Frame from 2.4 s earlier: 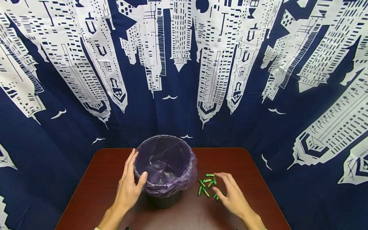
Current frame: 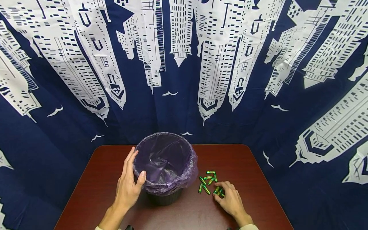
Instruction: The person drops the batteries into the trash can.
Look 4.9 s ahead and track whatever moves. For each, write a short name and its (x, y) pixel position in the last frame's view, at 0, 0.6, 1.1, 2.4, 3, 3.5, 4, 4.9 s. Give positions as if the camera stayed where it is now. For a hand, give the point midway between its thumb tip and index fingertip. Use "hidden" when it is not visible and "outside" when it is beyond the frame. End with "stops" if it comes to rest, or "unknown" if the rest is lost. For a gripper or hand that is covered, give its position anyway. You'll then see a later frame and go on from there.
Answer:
green battery: (217, 190) (218, 180) (208, 163) (169, 136) (161, 140) (159, 181) stops
right hand: (218, 190) (220, 180) (211, 163) (171, 138) (162, 141) (166, 141) (183, 142) (211, 158)

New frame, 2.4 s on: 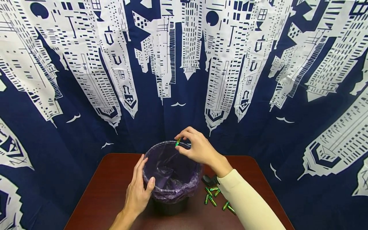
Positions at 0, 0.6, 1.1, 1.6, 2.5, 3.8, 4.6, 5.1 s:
green battery: (178, 142) (170, 146) (167, 186) stops
green battery: (221, 187) (221, 187) (221, 187) (221, 187) (221, 187) (221, 190) (228, 192) (228, 192)
right hand: (180, 144) (171, 147) (175, 147) (191, 148) (218, 166) (224, 190) (230, 193) (230, 193)

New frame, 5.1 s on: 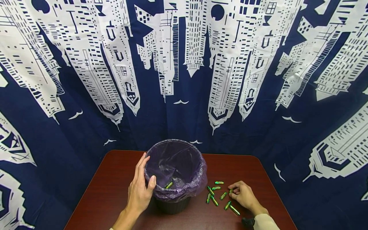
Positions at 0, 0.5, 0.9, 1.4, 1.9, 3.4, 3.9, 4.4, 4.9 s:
green battery: (231, 192) (233, 190) (232, 183) (228, 174) (220, 165) (192, 147) (177, 145) (170, 145) hidden
left hand: (156, 167) (156, 167) (156, 167) (156, 167) (156, 167) (156, 167) (159, 160) stops
right hand: (233, 193) (235, 190) (235, 184) (230, 175) (224, 165) (195, 147) (180, 146) (173, 147) (183, 148)

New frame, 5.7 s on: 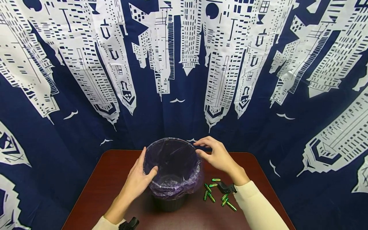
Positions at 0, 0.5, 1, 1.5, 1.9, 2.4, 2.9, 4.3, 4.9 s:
green battery: (216, 180) (216, 180) (216, 180) (216, 180) (216, 180) (216, 180) (215, 179) (218, 167) (215, 157)
right hand: (199, 148) (212, 152) (219, 160) (219, 170) (218, 175) (217, 178) (218, 178) (222, 168) (219, 158)

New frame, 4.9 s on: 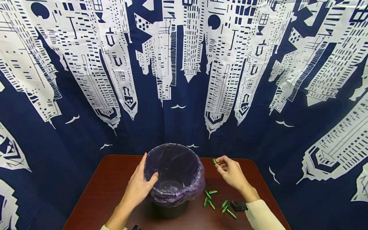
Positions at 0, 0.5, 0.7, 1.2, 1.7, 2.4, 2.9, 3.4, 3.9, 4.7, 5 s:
green battery: (216, 163) (210, 153) (207, 151) (196, 146) (181, 144) (174, 143) (181, 188) stops
right hand: (220, 164) (213, 154) (210, 151) (198, 147) (184, 145) (177, 144) (183, 148) (191, 149) (201, 151) (213, 158) (214, 165)

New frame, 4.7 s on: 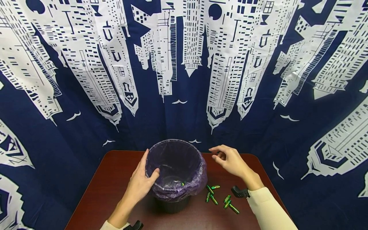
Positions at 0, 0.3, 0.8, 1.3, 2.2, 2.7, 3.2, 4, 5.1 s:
green battery: (216, 187) (216, 187) (216, 187) (216, 187) (216, 187) (214, 186) (215, 185) (216, 181) (216, 175)
right hand: (215, 155) (216, 161) (219, 170) (219, 179) (219, 186) (218, 187) (218, 186) (221, 183) (221, 176)

